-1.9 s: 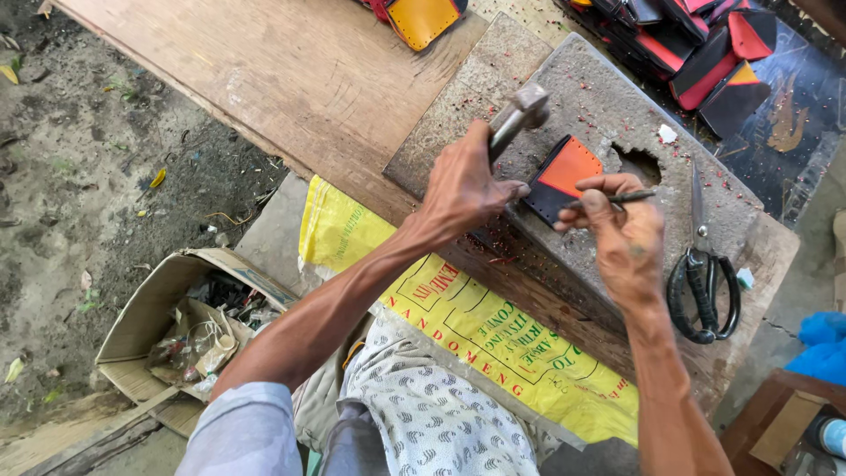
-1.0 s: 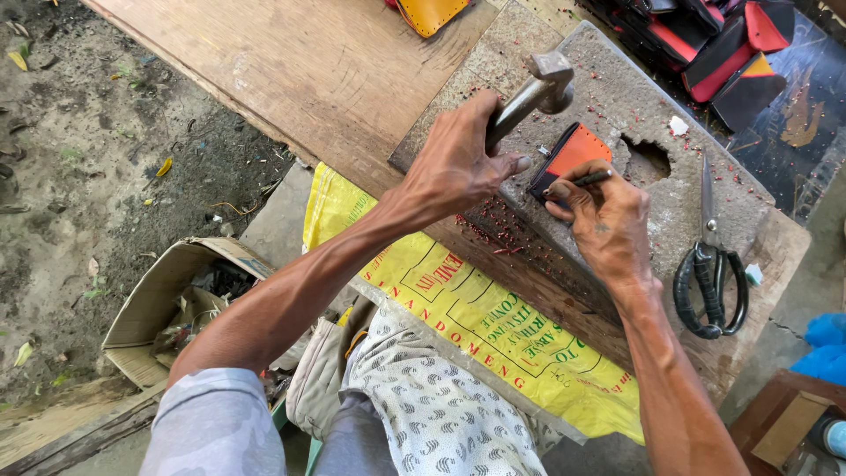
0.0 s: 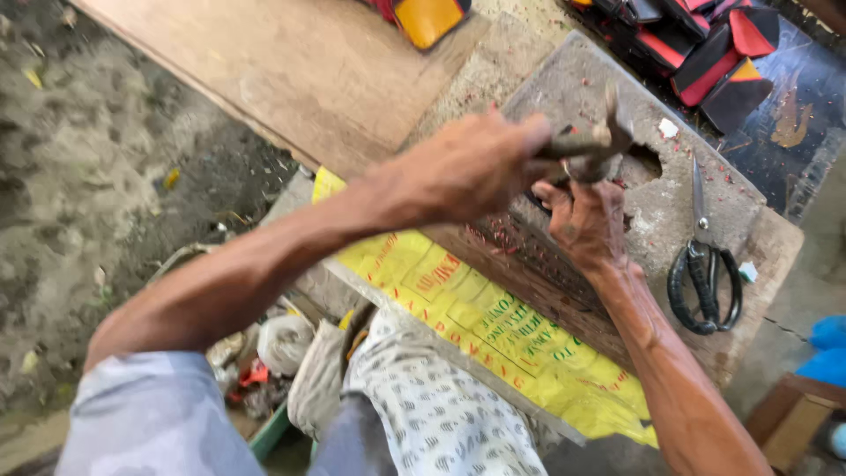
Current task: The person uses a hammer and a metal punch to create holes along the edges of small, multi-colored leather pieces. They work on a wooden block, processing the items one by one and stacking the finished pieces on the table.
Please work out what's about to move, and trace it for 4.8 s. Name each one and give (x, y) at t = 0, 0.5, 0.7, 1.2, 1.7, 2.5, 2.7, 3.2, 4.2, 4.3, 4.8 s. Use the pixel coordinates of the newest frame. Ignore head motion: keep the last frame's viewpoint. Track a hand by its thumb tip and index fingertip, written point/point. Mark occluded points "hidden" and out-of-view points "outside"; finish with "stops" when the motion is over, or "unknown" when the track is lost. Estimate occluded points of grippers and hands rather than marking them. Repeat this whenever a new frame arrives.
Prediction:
claw hammer: (555, 145) (467, 134) (464, 106) stops
metal hole punch: (582, 185) (600, 191) (597, 192) (622, 202) (612, 198) (768, 89) (800, 68) (717, 3) hidden hidden (781, 118)
orange and black leather piece: (573, 169) (567, 168) (576, 176) outside outside outside stops
red and black leather piece: (752, 30) (752, 30) (752, 30) (752, 30) (752, 30) (752, 30) (752, 30) (752, 30) (752, 30) (752, 30) (745, 94)
bunch of red, yellow and black leather pieces: hidden outside outside outside outside (591, 12) (581, 12) (581, 12) (583, 9) outside outside
left hand: (563, 161)/(537, 149) (518, 140)/(512, 114) (578, 149)/(560, 136) outside (431, 13)/(440, 5) (597, 4)/outside outside outside outside outside outside
right hand: (541, 186)/(552, 178) (592, 180)/(583, 194) (591, 181)/(581, 196) (624, 184)/(605, 195) (609, 187)/(593, 196) (771, 74)/(745, 87) (800, 55)/(773, 73) (668, 31)/(710, 1) (685, 7)/outside outside (751, 101)/(785, 104)

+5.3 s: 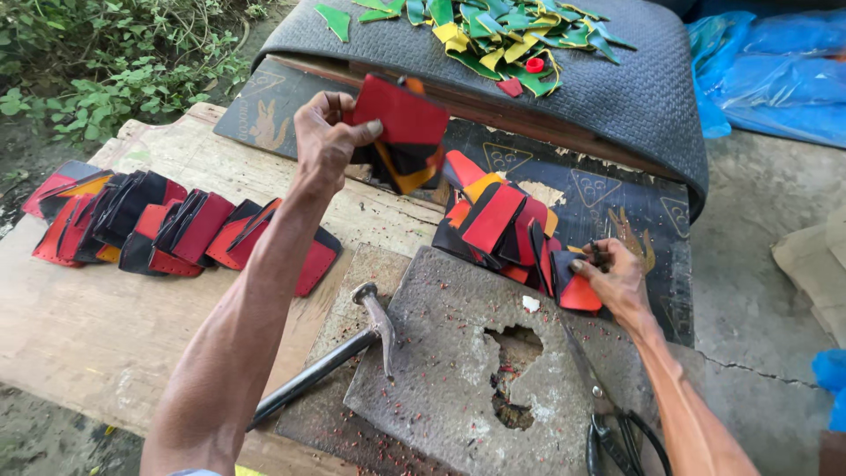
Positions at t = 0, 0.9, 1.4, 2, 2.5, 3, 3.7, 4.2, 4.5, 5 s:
claw hammer: (330, 361) (330, 361) (330, 361) (330, 361) (353, 347) (313, 354) (306, 345) stops
metal hole punch: (591, 254) (561, 271) (577, 343) (570, 357) (588, 331) (549, 328) (531, 376) (523, 385) (522, 383) (529, 395)
red and black leather piece: (576, 282) (524, 354) (487, 443) (468, 452) (501, 437) (485, 416) (455, 417) (430, 471) (432, 461) (444, 454)
bunch of red, yellow and black leather pieces: (399, 130) (476, 237) stops
red leather piece with black corner: (546, 268) (582, 261) (603, 257) stops
left hand: (378, 124)/(358, 107) (521, 313)/(513, 279) (465, 358)/(475, 328) (453, 333)/(455, 319) (371, 365)/(350, 336) (341, 356)/(320, 334) (484, 384)/(483, 363) (471, 376)/(425, 328) (471, 368)/(431, 327) (473, 399)/(468, 357)
right hand: (574, 261)/(587, 246) (534, 300)/(545, 268) (537, 371)/(538, 335) (539, 385)/(546, 356) (549, 350)/(560, 325) (527, 342)/(533, 326) (490, 387)/(501, 376) (487, 402)/(495, 390) (488, 399)/(498, 383) (492, 405)/(500, 392)

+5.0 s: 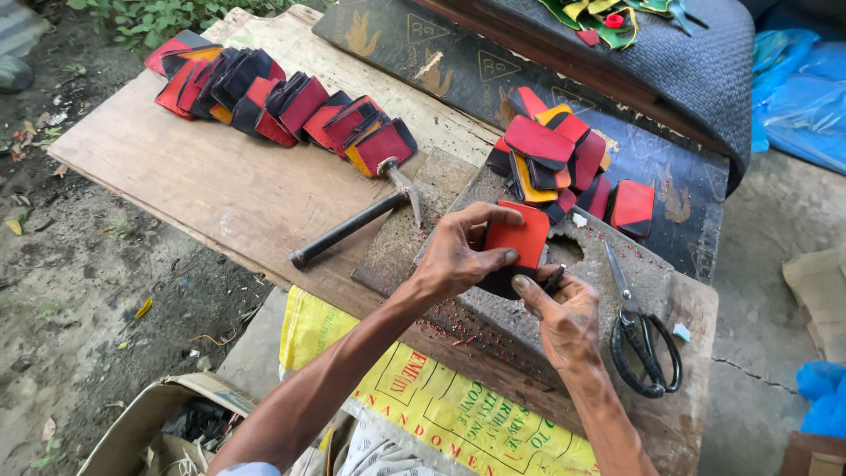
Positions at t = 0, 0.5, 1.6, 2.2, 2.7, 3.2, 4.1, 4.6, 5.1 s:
metal hole punch: (553, 279) (538, 268) (529, 267) (608, 209) (642, 209) (687, 311) (511, 263) (498, 264) (495, 263)
left hand: (516, 257)/(520, 222) (491, 263)/(508, 229) (471, 273)/(510, 237) (468, 276)/(510, 237) (467, 275)/(511, 238) (468, 274)/(507, 239) (465, 259)/(505, 234) stops
right hand: (519, 281)/(527, 276) (512, 282)/(520, 282) (518, 260)/(523, 260) (614, 204)/(618, 199) (636, 205)/(642, 201) (685, 306)/(688, 305) (501, 261)/(502, 258) (487, 263)/(489, 262) (484, 262)/(486, 264)

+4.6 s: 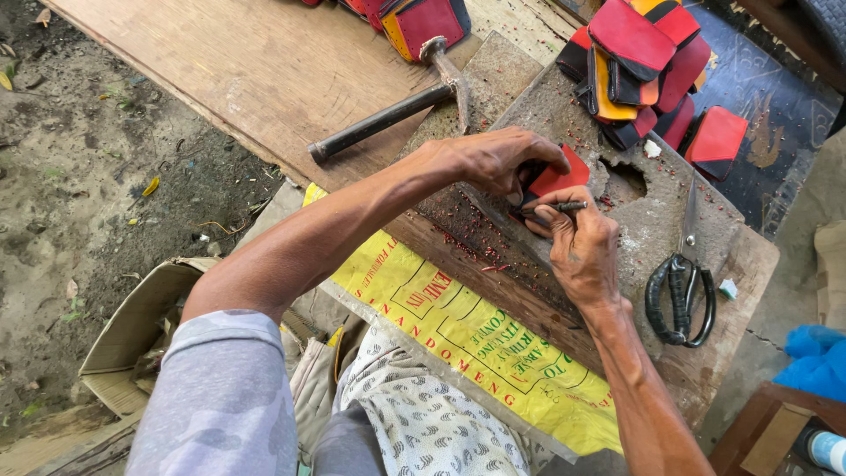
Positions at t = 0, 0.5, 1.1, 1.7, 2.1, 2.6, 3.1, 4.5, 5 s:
claw hammer: (397, 112) (397, 112) (410, 105) (504, 123) (567, 108) (527, 159) (523, 148) (546, 149) (595, 144)
metal hole punch: (555, 208) (552, 206) (545, 192) (535, 193) (540, 190) (549, 197) (560, 191) (568, 195) (562, 198)
red and black leather piece: (554, 180) (556, 175) (550, 178) (551, 177) (557, 175) (536, 193) (550, 184) (550, 189) (553, 191)
left hand: (511, 196)/(562, 172) (512, 192)/(563, 169) (436, 114)/(409, 95) (517, 137)/(484, 137) (570, 125)/(563, 106) (541, 177)/(506, 174) (536, 168)/(503, 154) (556, 167)/(526, 161) (611, 166)/(578, 144)
right hand: (542, 206)/(544, 204) (538, 203)/(540, 205) (527, 192)/(532, 199) (518, 195)/(527, 198) (525, 193)/(531, 196) (539, 188)/(541, 189) (545, 191)/(546, 197) (553, 196)/(555, 200) (547, 199)/(545, 205)

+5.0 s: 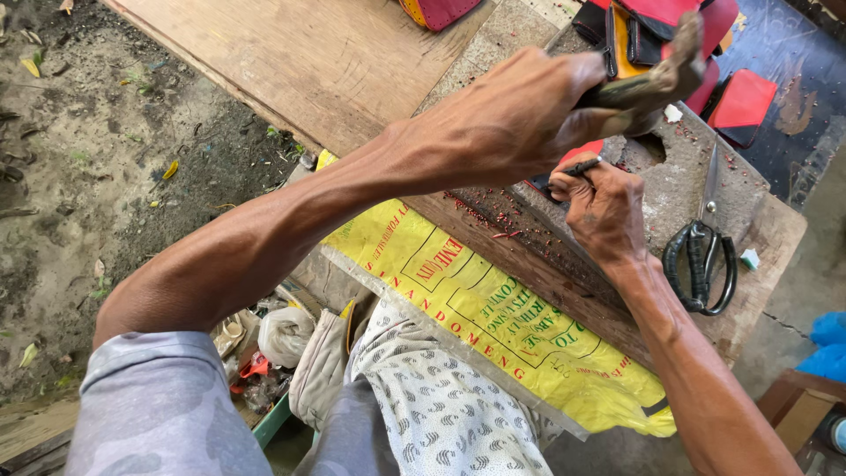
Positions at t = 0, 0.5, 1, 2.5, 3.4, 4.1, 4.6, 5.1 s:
claw hammer: (611, 94) (599, 135) (541, 108) (539, 94) (567, 127) (614, 70) (523, 128) (558, 117)
metal hole punch: (578, 168) (587, 169) (596, 170) (567, 165) (564, 173) (566, 168) (579, 157) (582, 162)
red and black leather piece: (568, 161) (568, 154) (568, 148) (555, 150) hidden (563, 158) (542, 158) (569, 190)
left hand: (629, 122)/(594, 102) (583, 138)/(565, 144) (537, 153)/(522, 120) (549, 132)/(524, 104) (551, 140)/(528, 136) (624, 101)/(597, 73) (514, 153)/(505, 151) (549, 162)/(546, 119)
right hand: (562, 169)/(560, 176) (569, 176)/(573, 173) (591, 160)/(582, 168) (547, 165)/(549, 172) (551, 168)/(556, 177) (554, 173)/(549, 177) (559, 168)/(558, 167) (571, 155)/(567, 170)

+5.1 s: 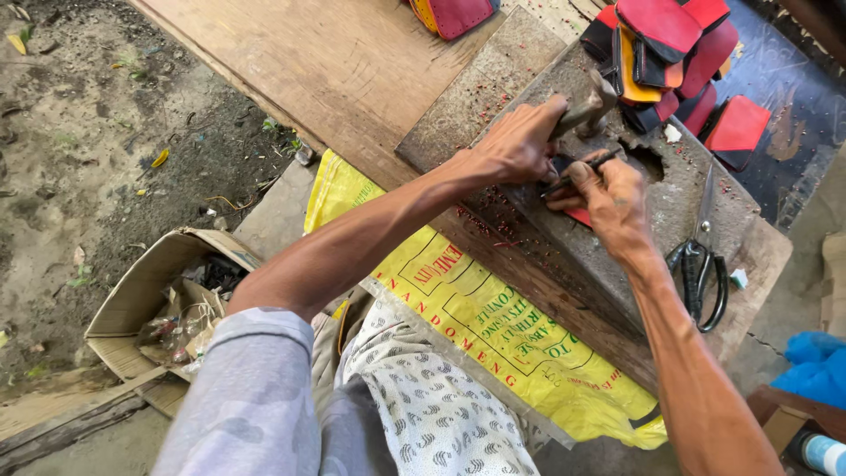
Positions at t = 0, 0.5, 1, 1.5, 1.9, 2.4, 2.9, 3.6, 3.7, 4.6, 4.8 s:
claw hammer: (562, 123) (555, 120) (563, 90) (639, 38) (541, 127) (550, 123) (534, 113) (534, 113) (531, 111) (606, 53) (584, 126)
metal hole punch: (586, 168) (592, 174) (586, 171) (585, 163) (597, 175) (660, 200) (583, 173) (581, 169) (578, 168) (571, 164) (567, 171)
red and black leather piece: (571, 194) (567, 183) (564, 180) (562, 191) (567, 188) (575, 186) (555, 180) (554, 173) (553, 172) (548, 189) (549, 183)
left hand: (551, 167)/(550, 125) (537, 142)/(540, 123) (562, 126)/(541, 100) (625, 110)/(619, 107) (543, 151)/(536, 131) (529, 162)/(530, 128) (504, 151)/(514, 120) (516, 153)/(513, 117) (525, 148)/(514, 116) (629, 128)/(610, 114) (596, 137)/(562, 139)
right hand: (575, 160)/(570, 174) (578, 175)/(570, 180) (568, 174)/(565, 180) (570, 171)/(563, 175) (590, 167)/(582, 177) (656, 187)/(646, 197) (565, 173)/(560, 180) (563, 169)/(558, 173) (562, 170)/(557, 174) (552, 166)/(550, 172) (547, 172)/(551, 170)

